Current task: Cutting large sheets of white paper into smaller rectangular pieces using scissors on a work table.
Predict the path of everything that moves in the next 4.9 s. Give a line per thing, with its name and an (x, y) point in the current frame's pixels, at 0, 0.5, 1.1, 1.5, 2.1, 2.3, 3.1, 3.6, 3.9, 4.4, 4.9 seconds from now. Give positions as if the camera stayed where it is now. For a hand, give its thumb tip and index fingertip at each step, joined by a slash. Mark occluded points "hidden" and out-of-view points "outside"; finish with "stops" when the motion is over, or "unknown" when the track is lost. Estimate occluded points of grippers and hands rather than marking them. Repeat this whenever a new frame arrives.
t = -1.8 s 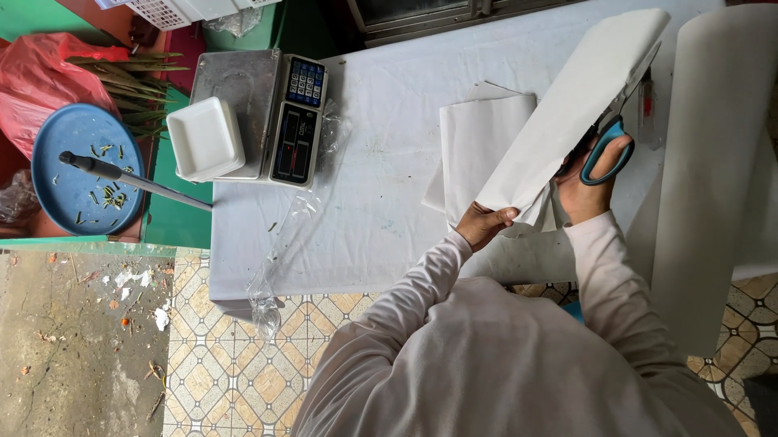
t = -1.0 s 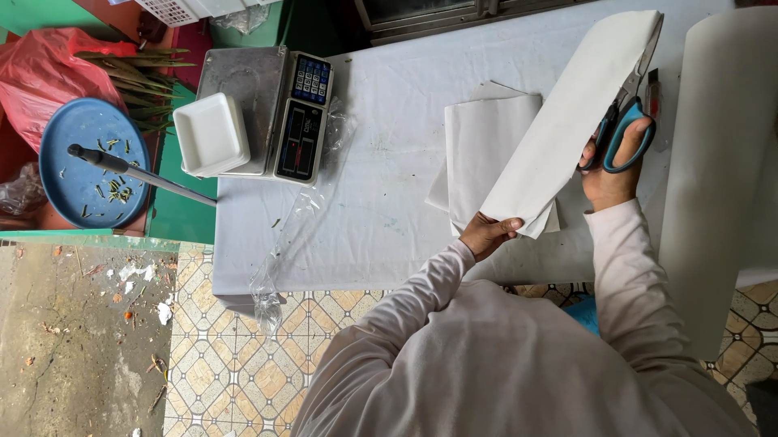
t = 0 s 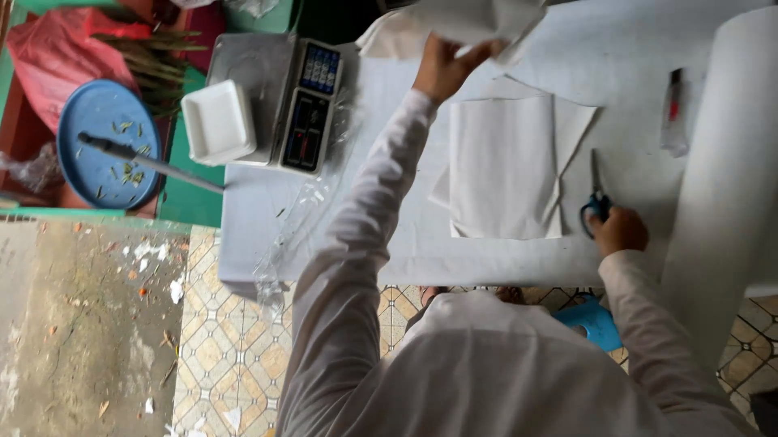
blue-handled scissors: (597, 200) (594, 205) (594, 205) (594, 205) (594, 205) (594, 205) (587, 208) (532, 237) (526, 228) (525, 226) (526, 216)
clear and red utility knife: (673, 113) (690, 98) (652, 84) (644, 90) stops
folded white paper sheet: (459, 24) outside (605, 53) stops
folded white paper sheet: (502, 168) (502, 168) (502, 168) (505, 153) (487, 145) (491, 117) (466, 140) (460, 134) stops
left hand: (503, 47)/(501, 39) (641, 76)/(627, 92) (542, 141)/(532, 134) (479, 200)/(449, 186) (465, 163)/(464, 178) (496, 213)/(502, 223) (503, 185)/(501, 197) (504, 167)/(500, 178) (502, 165)/(496, 180) (502, 166)/(493, 181) (502, 170)/(493, 188)
right hand: (588, 212)/(608, 218) (663, 128)/(681, 117) (626, 129)/(660, 98) (593, 216)/(605, 209) (506, 170)/(509, 161) (526, 162)/(520, 159) (582, 222)/(588, 220) (561, 259)/(515, 257) (549, 247)/(511, 247) (549, 248)/(511, 247) (546, 230)/(508, 236)

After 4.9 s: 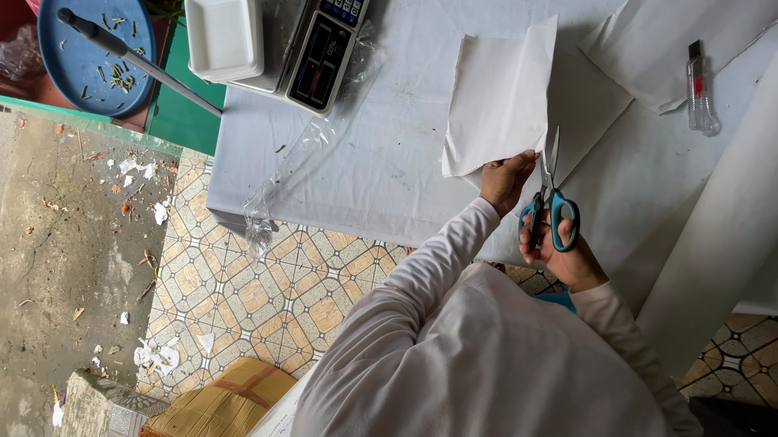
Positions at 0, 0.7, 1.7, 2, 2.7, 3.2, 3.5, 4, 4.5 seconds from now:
blue-handled scissors: (550, 202) (527, 173) (500, 153) (508, 146) (521, 141) (526, 137) (530, 142) (533, 147) (540, 144)
folded white paper sheet: (501, 101) (491, 97) (483, 80) (487, 78) (507, 65) (510, 62) (507, 60) (508, 81) (511, 88)
left hand: (535, 147)/(520, 165) (521, 134)/(518, 144) (485, 128)/(482, 131) (492, 138)/(485, 134) (480, 152)/(473, 148) (464, 129)/(447, 147) (474, 144)/(470, 154) (474, 161)/(472, 168) (473, 168)/(472, 173)
right hand: (569, 220)/(523, 218) (535, 175)/(505, 191) (514, 152)/(480, 169) (526, 147)/(487, 164) (547, 147)/(492, 154) (552, 140)/(498, 147) (555, 141)/(501, 144) (551, 145)/(502, 146) (562, 143)/(506, 137)

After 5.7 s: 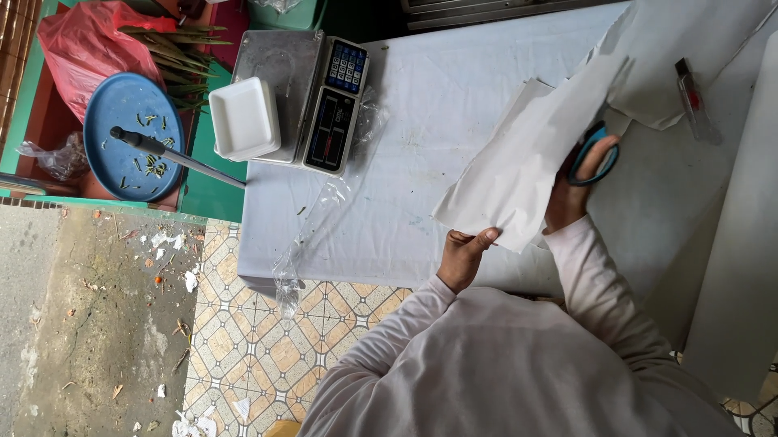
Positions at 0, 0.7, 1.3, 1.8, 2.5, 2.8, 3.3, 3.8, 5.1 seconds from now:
blue-handled scissors: (593, 146) (663, 118) (641, 220) (641, 216) (641, 216) (641, 216) (641, 216) (641, 210) (610, 211)
folded white paper sheet: (535, 152) (553, 149) (699, 12) outside (676, 49) stops
folded white paper sheet: (535, 90) (535, 90) (535, 90) (535, 90) (535, 90) (558, 141) (481, 118) (500, 135) (555, 114)
left hand: (497, 232)/(495, 234) (533, 185)/(509, 217) (691, 37)/(666, 62) (685, 26)/(665, 40) (622, 123)/(604, 127) (503, 191)/(466, 172) (472, 168)/(464, 177) (517, 160)/(520, 163) (574, 109)/(568, 111)
right hand: (604, 139)/(554, 98) (691, 117)/(635, 137) (638, 236)/(652, 249) (693, 134)/(707, 132) (666, 127)/(683, 122) (650, 202)/(662, 199) (558, 205)/(550, 204) (655, 221)/(670, 218) (658, 225)/(582, 221)

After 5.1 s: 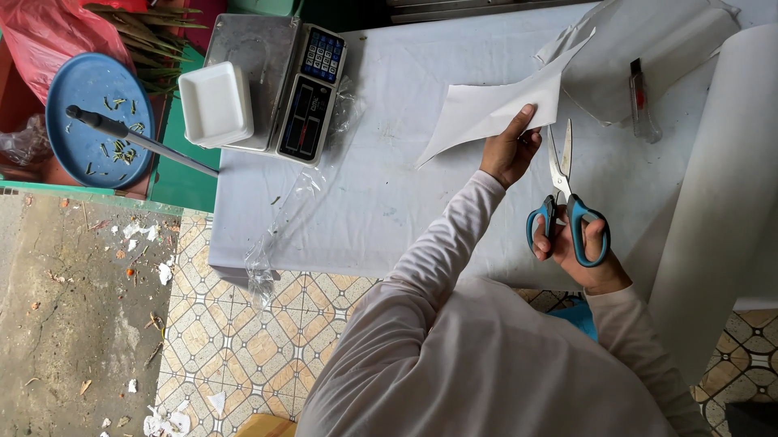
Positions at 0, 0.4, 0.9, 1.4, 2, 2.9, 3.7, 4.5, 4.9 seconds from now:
blue-handled scissors: (565, 206) (565, 204) (565, 188) (559, 189) (553, 191) (588, 199) (573, 211) (566, 237) (571, 236)
folded white paper sheet: (504, 107) (504, 107) (513, 121) (517, 127) (507, 135) (481, 160) (507, 61) (506, 56) (517, 71)
left hand: (533, 105)/(528, 107) (534, 106)/(529, 109) (551, 136)/(547, 142) (550, 146)/(550, 154) (542, 150)/(546, 154) (505, 183)/(508, 185) (493, 111)/(504, 98) (496, 91)/(515, 77) (497, 90)/(515, 77)
right hand: (607, 221)/(540, 216) (608, 215)/(542, 214) (604, 197)/(540, 195) (587, 204)/(537, 203) (585, 199)/(533, 204) (563, 190)/(563, 197) (603, 251)/(541, 220) (589, 276)/(547, 248) (593, 277)/(553, 243)

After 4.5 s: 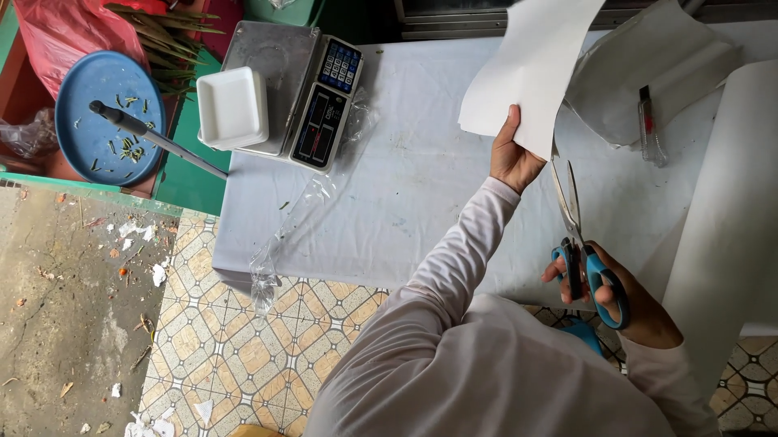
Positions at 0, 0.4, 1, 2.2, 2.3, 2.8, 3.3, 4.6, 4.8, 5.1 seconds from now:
blue-handled scissors: (581, 252) (585, 252) (575, 239) (585, 228) (586, 227) (599, 228) (619, 244) (653, 259) (652, 259) (660, 256)
folded white paper sheet: (529, 75) (538, 90) (547, 96) (563, 148) (566, 150) (583, 168) (573, 162) (581, 174) (581, 172) (588, 171)
left hand: (514, 108)/(532, 95) (515, 107)/(533, 95) (521, 116)/(537, 105) (533, 178)/(542, 176) (536, 177)/(545, 177) (550, 199)/(549, 191) (507, 69)/(529, 75) (618, 69)/(609, 69) (614, 65)/(606, 67) (611, 70)/(603, 70)
right hand: (605, 292)/(560, 263) (609, 293)/(566, 258) (602, 277)/(558, 251) (602, 257)/(562, 236) (599, 257)/(566, 239) (605, 239)/(576, 233) (641, 284)/(586, 225) (678, 303)/(604, 240) (676, 302)/(612, 261) (684, 297)/(618, 248)

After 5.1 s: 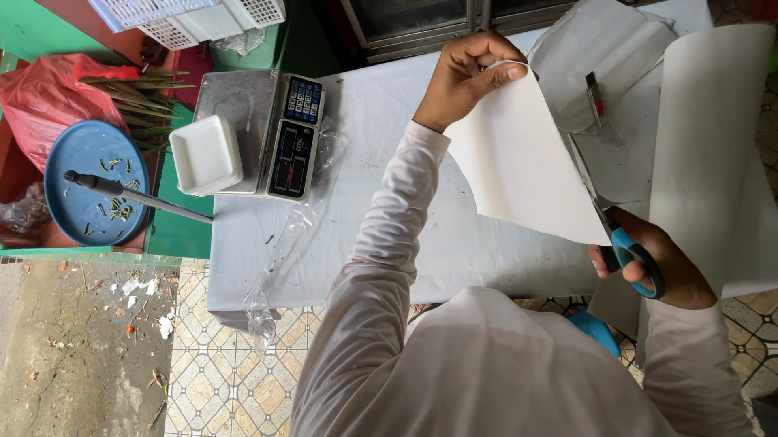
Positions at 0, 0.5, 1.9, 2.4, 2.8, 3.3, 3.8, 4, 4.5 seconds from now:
blue-handled scissors: (614, 233) (619, 239) (620, 243) (627, 241) (623, 240) (609, 220) (624, 189) (602, 209) (602, 215)
folded white paper sheet: (525, 164) (527, 178) (539, 211) (546, 215) (545, 224) (547, 225) (541, 162) (488, 180) (483, 183)
left hand: (523, 70)/(519, 71) (531, 89)/(529, 88) (551, 142)/(550, 136) (553, 150)/(554, 141) (555, 166)/(553, 159) (562, 172)/(537, 162) (465, 70)/(456, 79) (442, 101)/(433, 113) (409, 148)/(411, 148)
right hand: (638, 269)/(580, 231) (643, 276)/(582, 245) (645, 276)/(579, 211) (652, 275)/(581, 217) (645, 269)/(578, 221) (623, 248)/(578, 233) (633, 201)/(628, 210) (592, 216)/(610, 227) (592, 230)/(606, 236)

